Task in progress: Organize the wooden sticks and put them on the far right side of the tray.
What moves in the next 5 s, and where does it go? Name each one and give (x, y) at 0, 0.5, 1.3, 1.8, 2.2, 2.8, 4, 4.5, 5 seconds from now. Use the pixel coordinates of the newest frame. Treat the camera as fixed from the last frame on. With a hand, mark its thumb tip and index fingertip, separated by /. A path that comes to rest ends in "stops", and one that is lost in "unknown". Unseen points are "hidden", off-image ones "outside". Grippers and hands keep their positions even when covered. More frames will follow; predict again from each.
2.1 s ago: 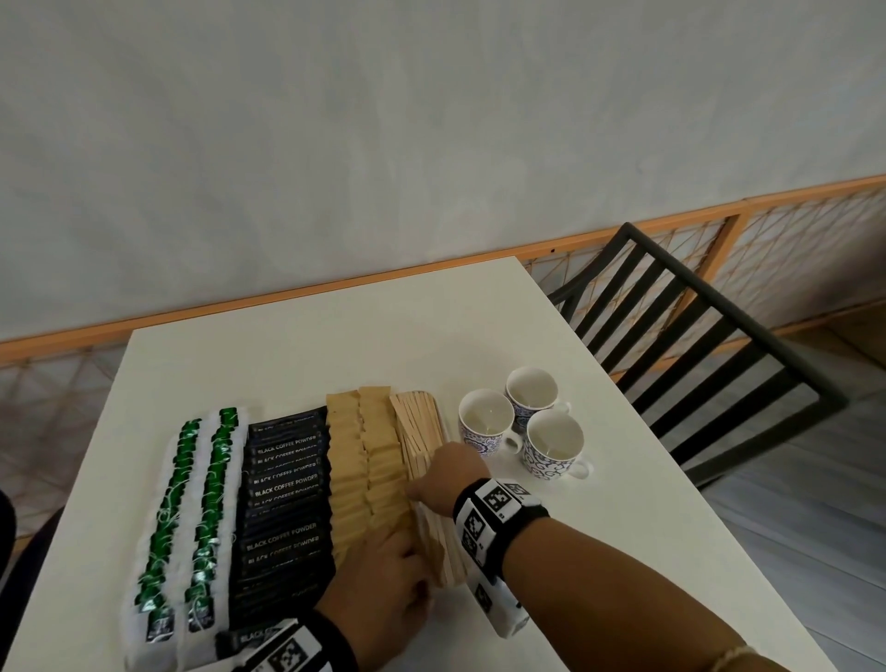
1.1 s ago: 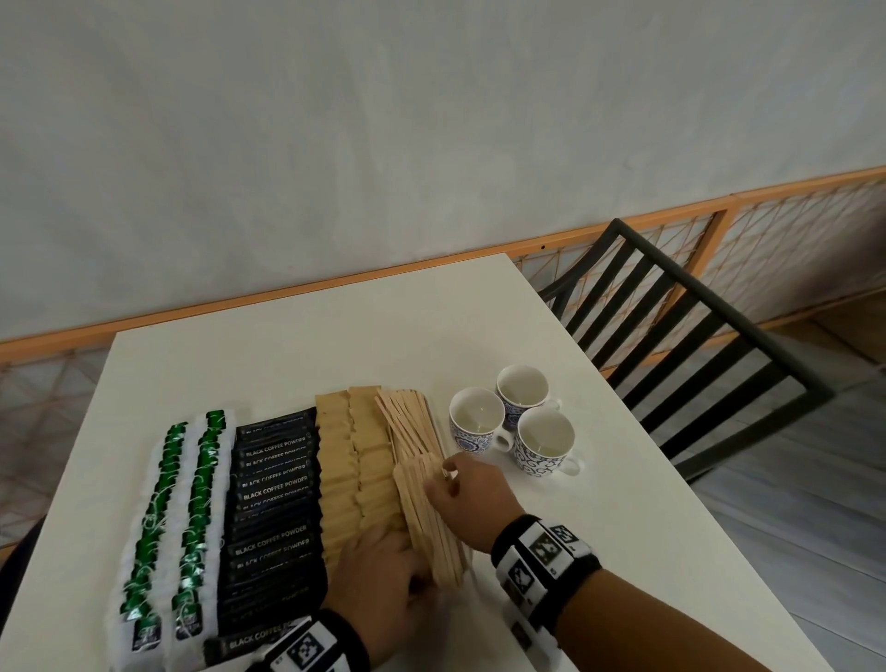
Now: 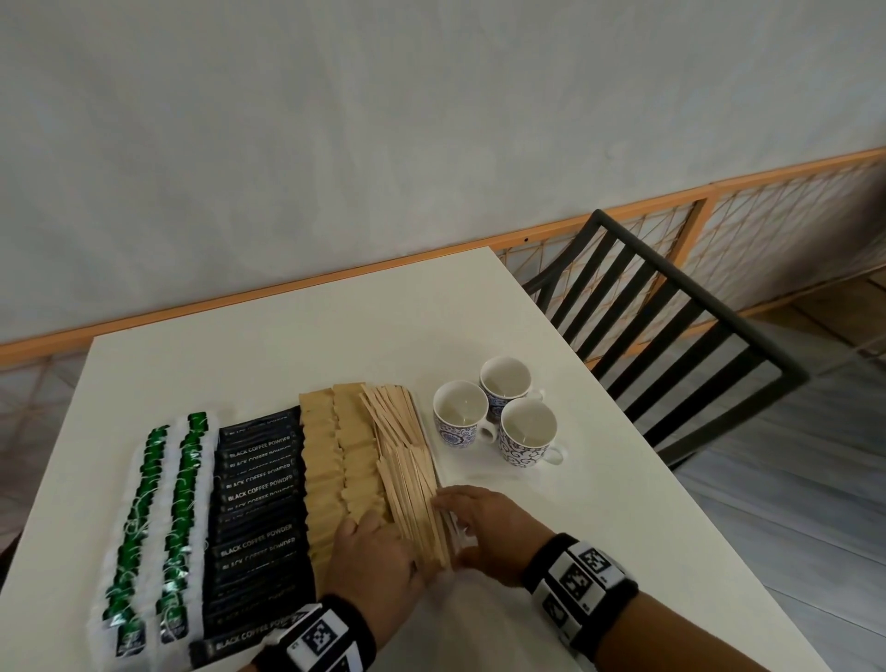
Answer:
left hand: (444, 574)/(400, 593) (459, 580)/(419, 568) (450, 606)/(408, 563) (428, 604)/(389, 578) (433, 583)/(387, 531) (443, 570)/(392, 530) (399, 436)/(388, 411) (161, 512)/(169, 488) unknown
right hand: (450, 556)/(428, 491) (457, 543)/(433, 494) (430, 492)/(439, 468) (435, 487)/(430, 471) (434, 481)/(427, 464) (440, 484)/(427, 469) (432, 478)/(430, 461) (468, 497)/(455, 491) unknown

